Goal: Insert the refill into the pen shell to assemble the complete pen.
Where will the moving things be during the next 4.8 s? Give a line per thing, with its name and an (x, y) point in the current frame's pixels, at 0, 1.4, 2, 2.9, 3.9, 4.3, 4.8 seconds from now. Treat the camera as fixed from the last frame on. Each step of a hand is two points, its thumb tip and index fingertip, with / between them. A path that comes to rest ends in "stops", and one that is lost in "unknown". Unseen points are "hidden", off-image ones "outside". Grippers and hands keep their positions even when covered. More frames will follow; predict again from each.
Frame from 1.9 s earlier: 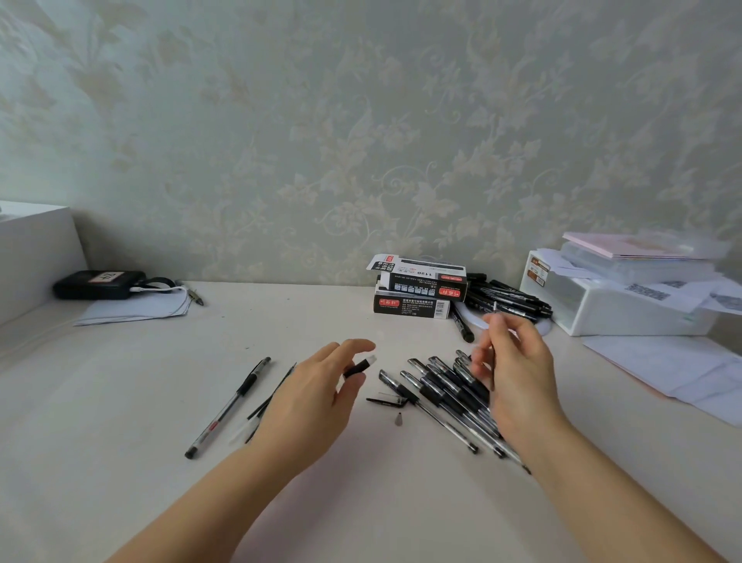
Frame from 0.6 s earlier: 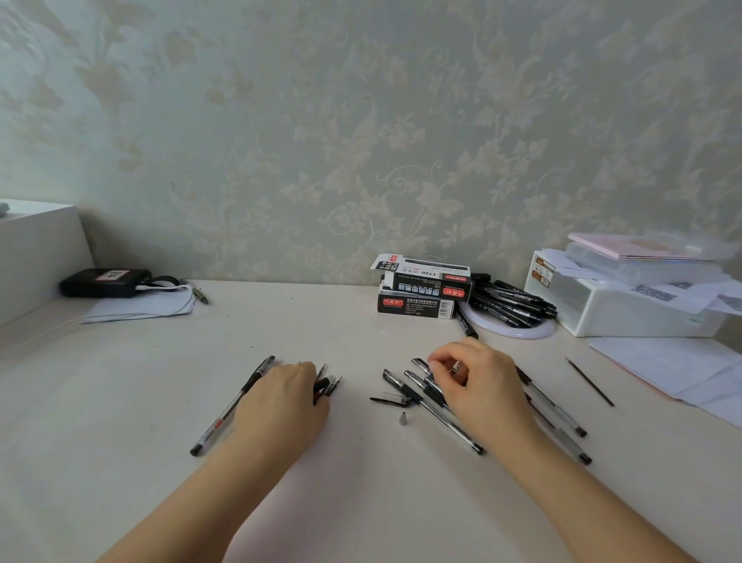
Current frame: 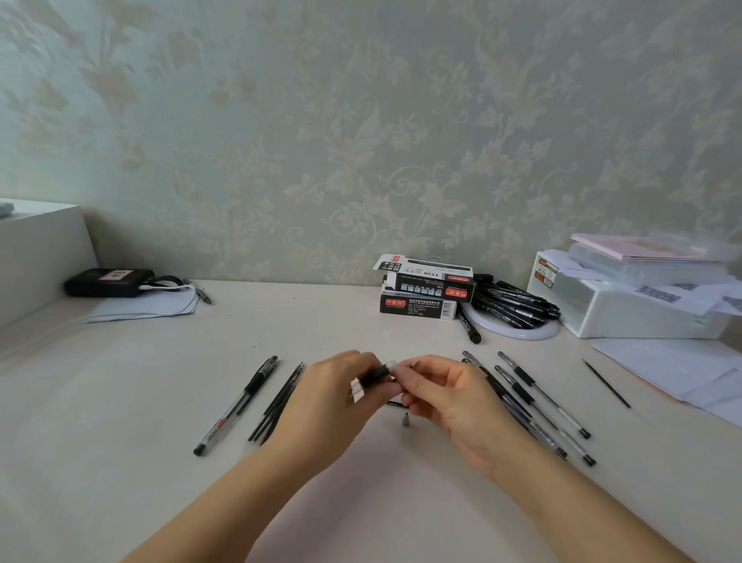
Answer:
clear pen barrel with black grip: (369, 378) (349, 391) (352, 393) (361, 387) (367, 385) (359, 385) (346, 385)
small metal pen tip cone: (406, 420) (406, 387) (410, 373) (394, 381) (398, 383) (400, 381) (378, 381)
thin black ink refill: (401, 367) (382, 373) (389, 378) hidden hidden hidden hidden
left hand: (399, 382)/(383, 393) (376, 378)/(391, 370) (382, 383)/(397, 379) (386, 389)/(389, 386) (395, 391)/(397, 387) (390, 378)/(398, 379) (364, 382)/(369, 383)
right hand: (394, 372)/(388, 375) (402, 392)/(407, 392) (412, 366)/(412, 362) (396, 382)/(397, 385) (401, 371)/(414, 411) (402, 370)/(407, 397) (388, 400)/(387, 393)

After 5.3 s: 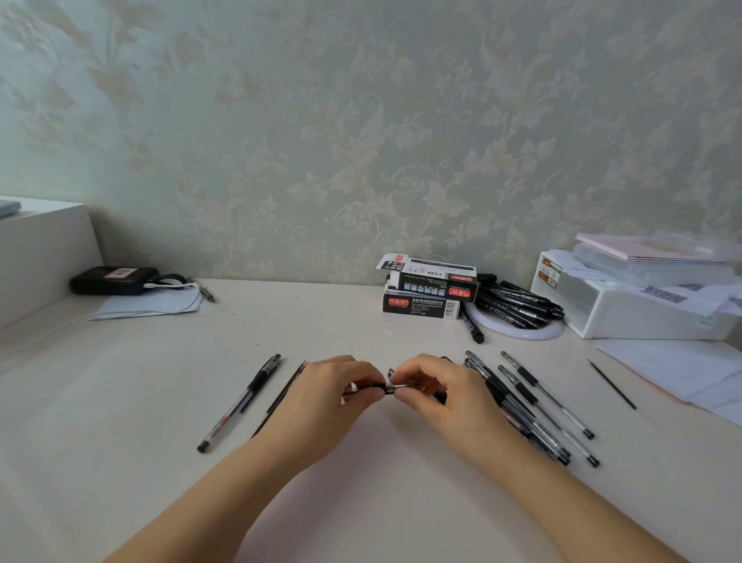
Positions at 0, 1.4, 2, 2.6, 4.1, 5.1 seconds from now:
clear pen barrel with black grip: (357, 390) (257, 356) (262, 367) (231, 399) stops
clear pen barrel with black grip: (429, 408) (429, 408) (414, 381) (376, 369) (356, 384) (380, 385)
pen cap with black clip: (401, 388) (269, 342) (270, 357) stops
pen cap with black clip: hidden (398, 379) (393, 361) (404, 360) (391, 399) (395, 397)
left hand: (383, 387)/(392, 386) (257, 346)/(256, 351) (261, 354)/(249, 359) (384, 366)/(389, 368) (376, 381)/(373, 378) (385, 378)/(387, 392)
right hand: (396, 394)/(392, 386) (415, 378)/(423, 377) (410, 382)/(421, 390) (390, 380)/(382, 377) (400, 399)/(399, 381) (392, 384)/(393, 369)

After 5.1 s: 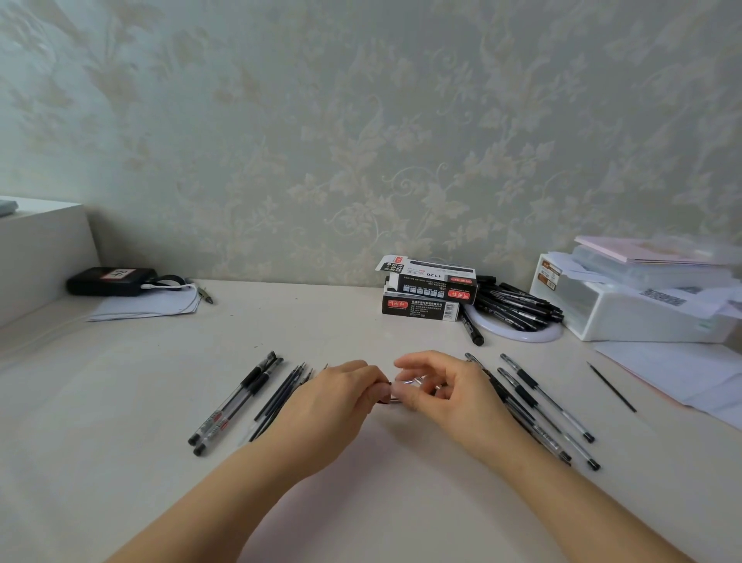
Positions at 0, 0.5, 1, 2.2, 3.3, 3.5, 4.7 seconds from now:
clear pen barrel with black grip: (380, 389) (381, 388) (381, 385) (375, 378) (341, 373) (316, 363) (333, 356)
small metal pen tip cone: (394, 388) (398, 384) (397, 380) (388, 439) stops
thin black ink refill: hidden hidden hidden (403, 360) (504, 364) (504, 366) hidden
left hand: (384, 380)/(386, 395) (387, 379)/(389, 391) (386, 375)/(390, 385) (376, 372)/(410, 354) (350, 372)/(354, 362) (318, 361)/(323, 359) (346, 348)/(337, 358)
right hand: (391, 387)/(393, 372) (401, 373)/(398, 385) (403, 374)/(402, 383) (404, 368)/(398, 372) (520, 368)/(512, 380) (518, 370)/(510, 383) (406, 368)/(401, 375)

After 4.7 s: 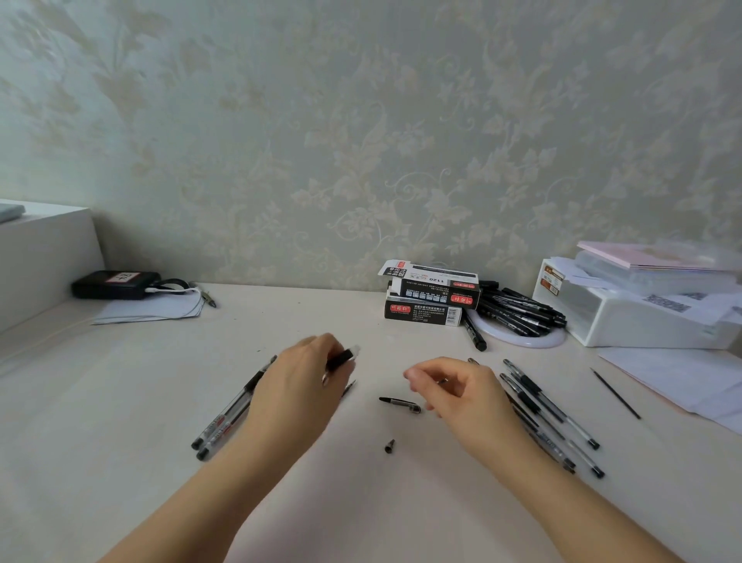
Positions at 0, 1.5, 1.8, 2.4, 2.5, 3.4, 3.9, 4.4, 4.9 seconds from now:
clear pen barrel with black grip: (336, 361) (362, 391) (357, 390) (354, 396) (355, 397) (366, 402) (368, 400) stops
small metal pen tip cone: (390, 446) (390, 446) (390, 446) (384, 445) (379, 443) (395, 400) stops
thin black ink refill: (347, 390) (396, 378) (389, 371) (389, 380) (391, 382) hidden hidden hidden hidden
left hand: (350, 353)/(340, 363) (389, 381)/(399, 379) (380, 377)/(399, 366) (379, 385)/(397, 375) (381, 385)/(399, 377) (393, 403)/(395, 400) (392, 402)/(392, 399) (397, 404)/(398, 400) (395, 397)/(398, 396)
right hand: (409, 374)/(404, 381) (412, 366)/(403, 376) (382, 460)/(376, 433) (379, 457)/(371, 437) (378, 448)/(374, 442) (397, 403)/(397, 394) (394, 396)/(394, 398) (397, 388)/(402, 411) (401, 382)/(402, 407)

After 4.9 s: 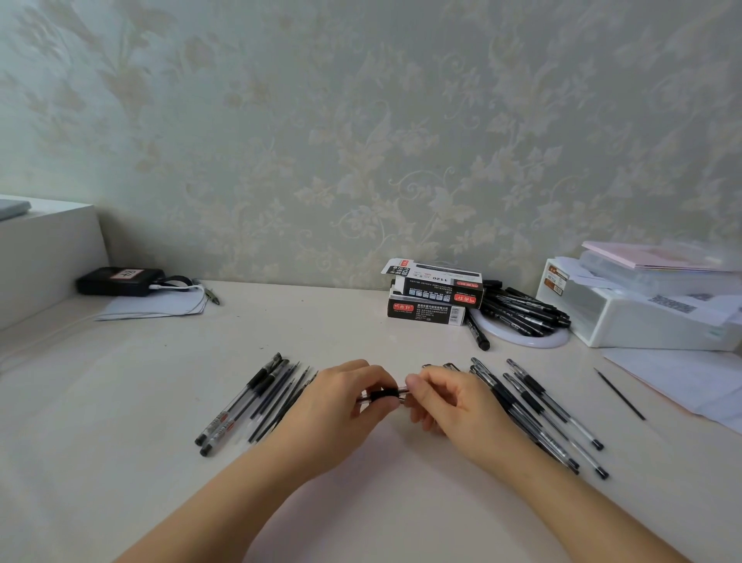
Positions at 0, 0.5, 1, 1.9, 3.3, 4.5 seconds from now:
clear pen barrel with black grip: (373, 395) (368, 385) (353, 386) (365, 391) (269, 362) (232, 397)
clear pen barrel with black grip: hidden hidden hidden hidden (454, 407) (405, 384)
pen cap with black clip: (396, 399) (396, 399) (409, 393) (408, 393) (277, 355) (269, 359)
small metal pen tip cone: (403, 394) (402, 385) (387, 381) hidden hidden hidden
left hand: (398, 396)/(401, 395) (391, 385)/(400, 383) (372, 380)/(380, 378) (386, 390)/(385, 392) (264, 349)/(257, 345) (398, 386)/(403, 390)
right hand: (404, 381)/(405, 405) (401, 384)/(403, 400) (412, 392)/(411, 393) (401, 395)/(396, 392) (434, 386)/(438, 388) (404, 379)/(404, 390)

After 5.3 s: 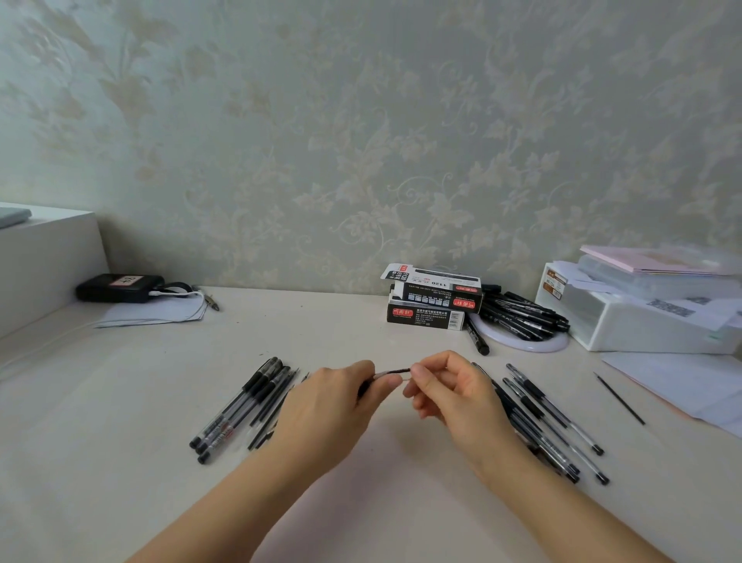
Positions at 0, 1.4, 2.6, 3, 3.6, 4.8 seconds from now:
clear pen barrel with black grip: (364, 385) (383, 397) (372, 394) (363, 390) (356, 394) (316, 374)
pen cap with black clip: (395, 373) (402, 413) stops
small metal pen tip cone: hidden (396, 396) (396, 389) (389, 384) (386, 422) (395, 422)
thin black ink refill: hidden hidden hidden hidden (384, 383) (492, 352)
left hand: (397, 375)/(351, 397) (387, 390)/(390, 400) (389, 390)/(391, 396) (383, 387)/(383, 395) (372, 389)/(389, 381) (330, 381)/(320, 376)
right hand: (412, 371)/(411, 378) (399, 391)/(396, 397) (392, 378)/(397, 381) (395, 380)/(393, 373) (388, 425)/(386, 416) (513, 369)/(498, 370)

